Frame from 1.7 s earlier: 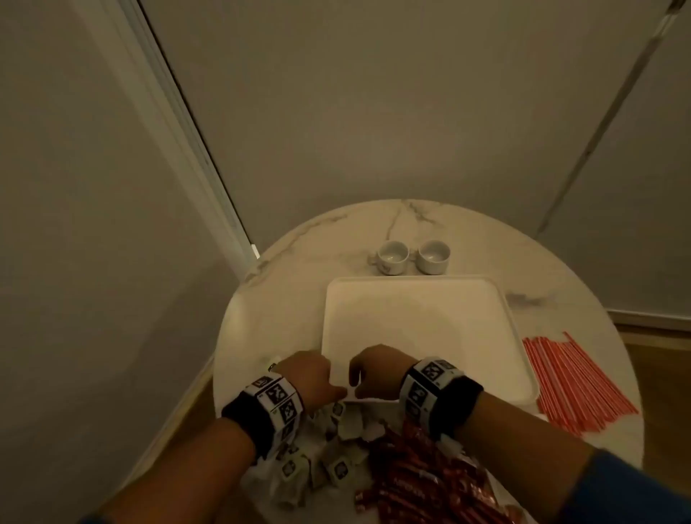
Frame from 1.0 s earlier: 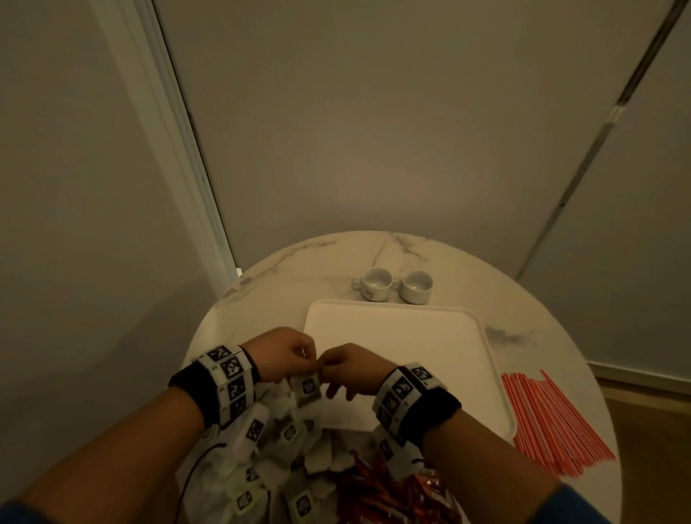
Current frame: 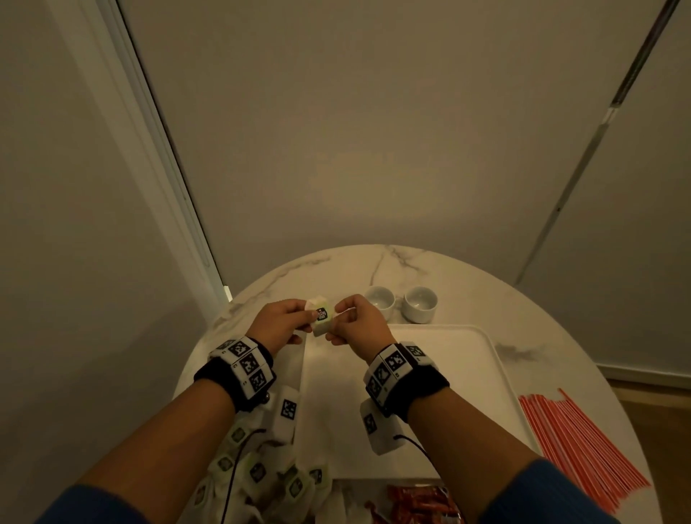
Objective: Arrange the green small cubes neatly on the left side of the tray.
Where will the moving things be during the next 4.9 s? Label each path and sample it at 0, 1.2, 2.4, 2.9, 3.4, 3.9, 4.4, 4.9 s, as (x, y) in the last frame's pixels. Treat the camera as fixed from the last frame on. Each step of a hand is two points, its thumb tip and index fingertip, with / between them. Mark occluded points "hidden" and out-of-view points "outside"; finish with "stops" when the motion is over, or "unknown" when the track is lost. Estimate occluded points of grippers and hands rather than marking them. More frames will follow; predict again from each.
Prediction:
tea bag with green tag: (321, 316) (316, 314) (317, 321) (308, 293) (310, 308) (301, 318) (317, 359) (322, 345)
left hand: (315, 313)/(318, 312) (313, 300)/(316, 306) (311, 296)/(318, 303) (295, 276)/(305, 279) (299, 285)/(310, 290) (289, 299)/(298, 307) (313, 344)/(319, 352) (309, 325)/(319, 330)
right hand: (332, 324)/(336, 313) (334, 318)/(337, 306) (329, 319)/(329, 325) (323, 375)/(306, 374) (305, 369)/(283, 354) (318, 376)/(286, 387) (322, 317)/(319, 316) (317, 319)/(315, 316)

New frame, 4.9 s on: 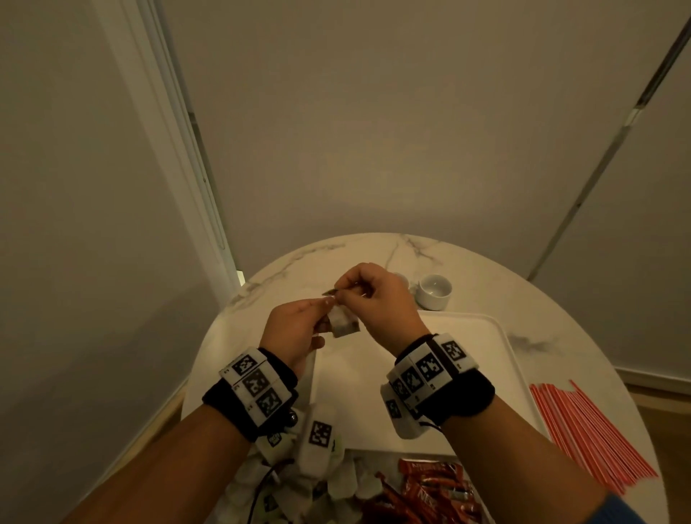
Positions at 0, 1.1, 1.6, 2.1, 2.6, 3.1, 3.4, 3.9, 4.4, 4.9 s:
left hand: (330, 300)/(340, 305) (338, 308)/(344, 309) (339, 303)/(342, 308) (339, 302)/(347, 308) (332, 306)/(346, 313) (332, 310)/(345, 320) (333, 303)/(344, 319) (340, 309)/(350, 322) (335, 307)/(341, 317) (338, 304)/(337, 307)
right hand: (339, 293)/(338, 290) (359, 298)/(360, 301) (356, 311)/(356, 317) (355, 303)/(360, 308) (360, 306)/(354, 308) (359, 306)/(355, 308) (355, 307)/(355, 312) (355, 307)/(355, 311) (351, 318)/(352, 308) (359, 308)/(358, 298)

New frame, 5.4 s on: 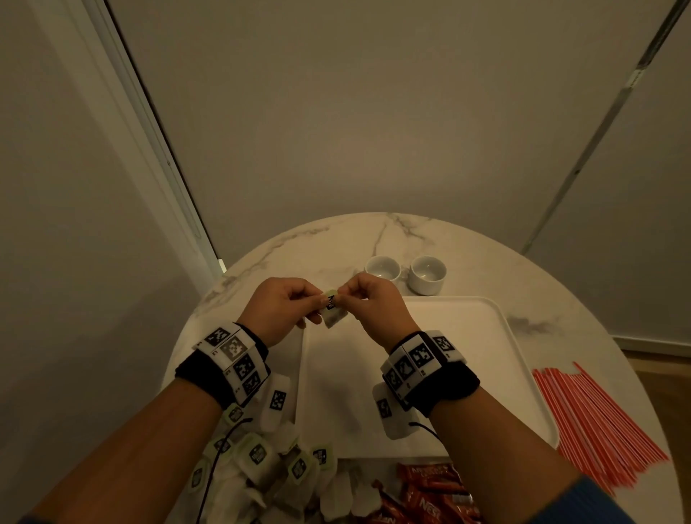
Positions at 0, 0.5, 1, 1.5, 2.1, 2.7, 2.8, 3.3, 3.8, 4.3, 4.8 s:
left hand: (325, 297)/(326, 303) (318, 298)/(318, 303) (305, 306)/(307, 298) (302, 307)/(316, 302) (302, 307)/(317, 306) (304, 306)/(317, 304) (302, 307)/(315, 304) (296, 291)/(302, 289) (274, 391)/(276, 388) (281, 383)/(284, 370) (298, 308)/(302, 311)
right hand: (335, 297)/(340, 297) (324, 321)/(338, 307) (341, 303)/(336, 302) (335, 308)/(331, 303) (329, 310)/(327, 309) (330, 312)/(324, 310) (333, 311)/(326, 310) (327, 313)/(326, 314) (284, 451)/(273, 412) (283, 386)/(287, 377) (326, 316)/(318, 320)

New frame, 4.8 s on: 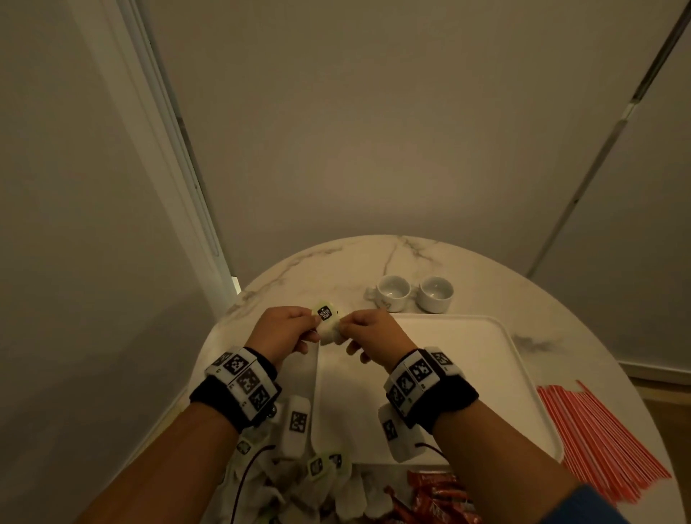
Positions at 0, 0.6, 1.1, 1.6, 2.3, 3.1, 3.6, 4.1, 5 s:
left hand: (318, 319)/(321, 322) (323, 317)/(324, 321) (319, 322)/(323, 318) (320, 326)/(325, 317) (324, 330)/(328, 315) (322, 326)/(329, 308) (331, 341)/(323, 321) (331, 343)/(329, 336) (331, 395)/(331, 396)
right hand: (343, 327)/(335, 331) (337, 339)/(341, 330) (338, 344)/(343, 335) (342, 330)/(342, 334) (340, 334)/(344, 333) (334, 336)/(342, 340) (335, 336)/(343, 339) (334, 341)/(344, 341) (318, 467)/(324, 419)

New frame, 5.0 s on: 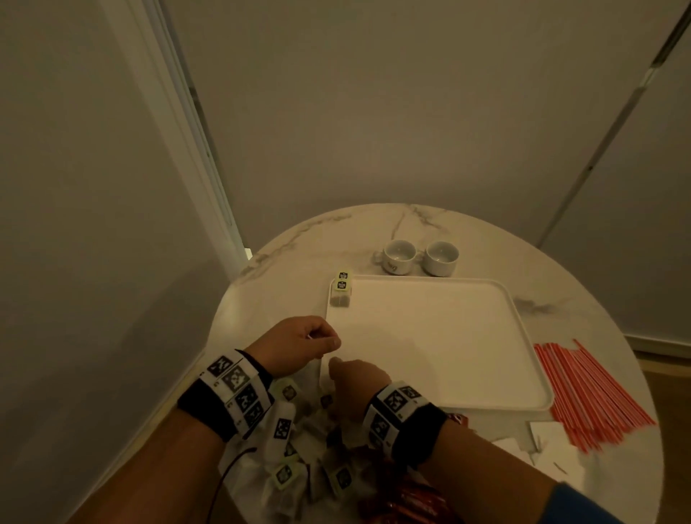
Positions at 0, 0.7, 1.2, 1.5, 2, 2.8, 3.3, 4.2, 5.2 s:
tea bag with green tag: hidden (360, 322) (362, 306) (359, 306) (356, 294) (360, 300) (345, 310) (340, 298) (339, 304)
tea bag with green tag: hidden (339, 316) (325, 305) hidden hidden hidden (327, 286) (321, 294) (333, 281)
left hand: (338, 340)/(338, 341) (343, 327)/(351, 307) (327, 293)/(341, 293) (349, 291)/(354, 298) (352, 299)/(354, 295) (347, 290)/(350, 298) (334, 299)/(336, 306) (331, 300)/(333, 304) (329, 274)/(320, 259)
right hand: (326, 404)/(332, 366) (352, 310)/(362, 292) (367, 305)/(362, 287) (364, 297)/(371, 279) (363, 278)/(363, 280) (363, 277)/(364, 283) (355, 311)/(353, 313) (346, 309)/(350, 300) (346, 275)/(347, 279)

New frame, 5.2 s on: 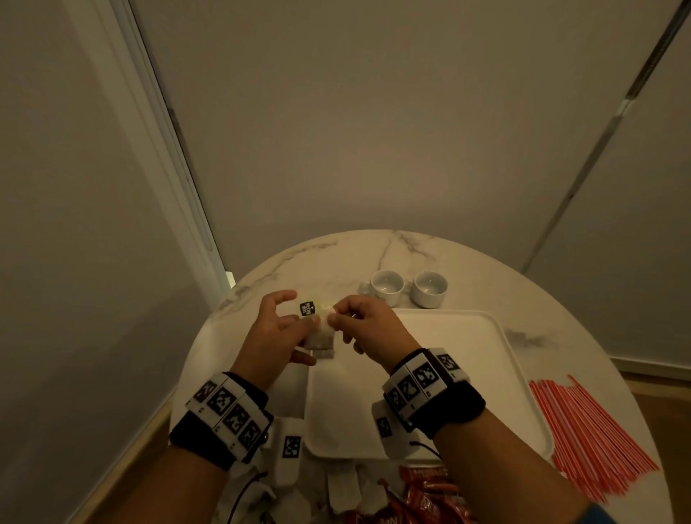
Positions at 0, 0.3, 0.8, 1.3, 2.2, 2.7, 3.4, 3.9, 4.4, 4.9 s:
tea bag with green tag: (316, 323) (329, 329) (328, 317) (331, 319) (334, 313) (335, 316) (330, 331) (322, 358) stops
left hand: (312, 316)/(302, 299) (316, 313)/(328, 317) (316, 306)/(333, 305) (321, 309)/(334, 308) (322, 307)/(334, 306) (318, 304)/(333, 301) (322, 322)/(329, 318) (318, 364)/(313, 355) (316, 373)/(320, 364) (319, 364)/(322, 357)
right hand: (331, 316)/(332, 321) (337, 314)/(334, 318) (333, 321)/(342, 317) (338, 317)/(342, 321) (331, 325)/(337, 332) (345, 305)/(349, 312) (335, 325)/(340, 312) (327, 358)/(338, 348) (331, 351)/(337, 346) (329, 357)/(337, 351)

